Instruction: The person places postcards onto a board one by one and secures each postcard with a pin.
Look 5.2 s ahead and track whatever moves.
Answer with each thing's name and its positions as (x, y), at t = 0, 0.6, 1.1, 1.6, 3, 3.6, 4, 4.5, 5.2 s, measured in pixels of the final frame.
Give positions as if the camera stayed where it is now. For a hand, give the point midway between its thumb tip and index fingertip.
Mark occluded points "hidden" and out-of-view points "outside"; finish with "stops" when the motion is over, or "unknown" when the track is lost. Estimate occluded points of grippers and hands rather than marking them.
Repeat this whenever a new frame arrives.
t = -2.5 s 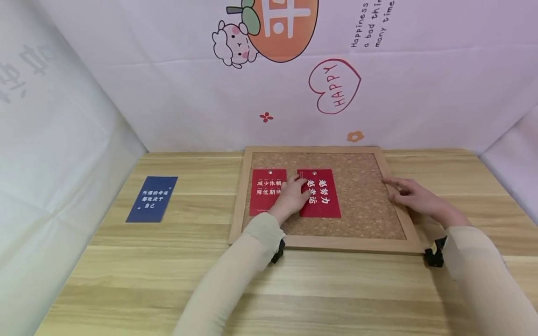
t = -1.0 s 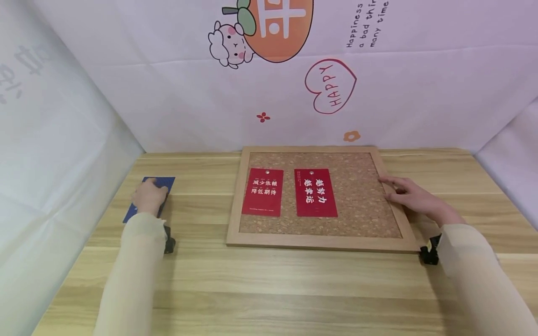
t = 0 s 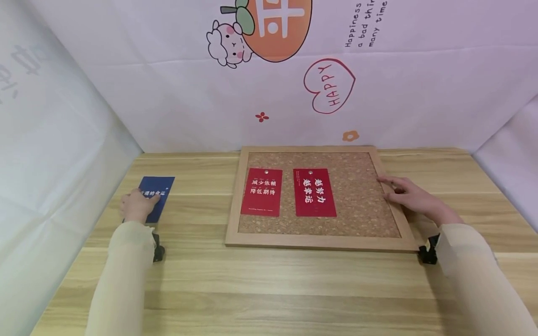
blue postcard with white text: (150, 199) (150, 199) (151, 199) (155, 196) (182, 170) (221, 165) (250, 167) (276, 169) (302, 175)
left hand: (151, 194) (153, 195) (155, 194) (159, 189) (174, 158) (214, 151) (243, 151) (270, 156) (297, 171)

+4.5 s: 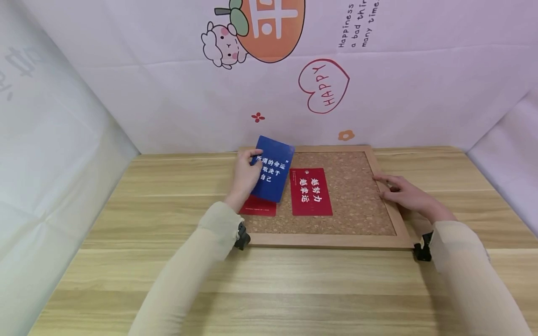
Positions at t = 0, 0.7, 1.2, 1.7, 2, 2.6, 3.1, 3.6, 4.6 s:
blue postcard with white text: (272, 169) (298, 175) (327, 183) (345, 188) (350, 190) (352, 190) (358, 192) stops
left hand: (266, 156) (293, 171) (320, 180) (341, 185) (346, 186) (349, 189) (352, 193) (357, 198) (358, 201)

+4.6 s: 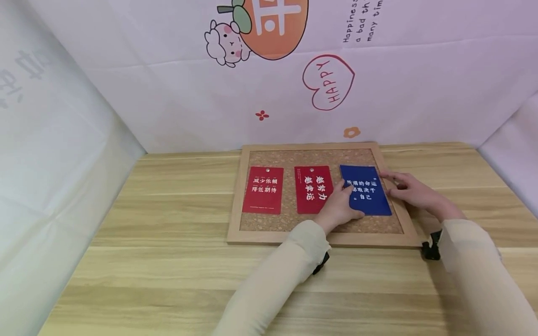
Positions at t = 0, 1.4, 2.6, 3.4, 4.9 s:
right hand: (386, 181) (387, 181) (388, 178) (399, 173) (414, 182)

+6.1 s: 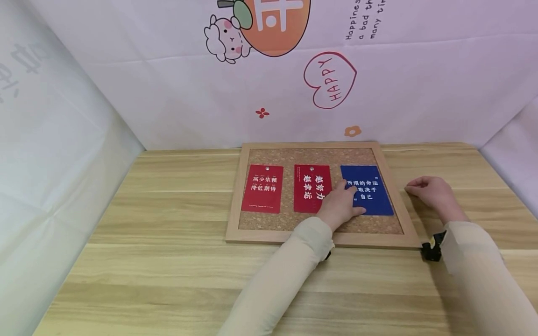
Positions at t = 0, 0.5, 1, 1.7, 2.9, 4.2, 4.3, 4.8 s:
small metal pin: (405, 189) (411, 187) (408, 184) (396, 171) (364, 158) (358, 168) stops
right hand: (414, 186) (417, 185) (414, 183) (401, 166) (371, 154) (364, 164) stops

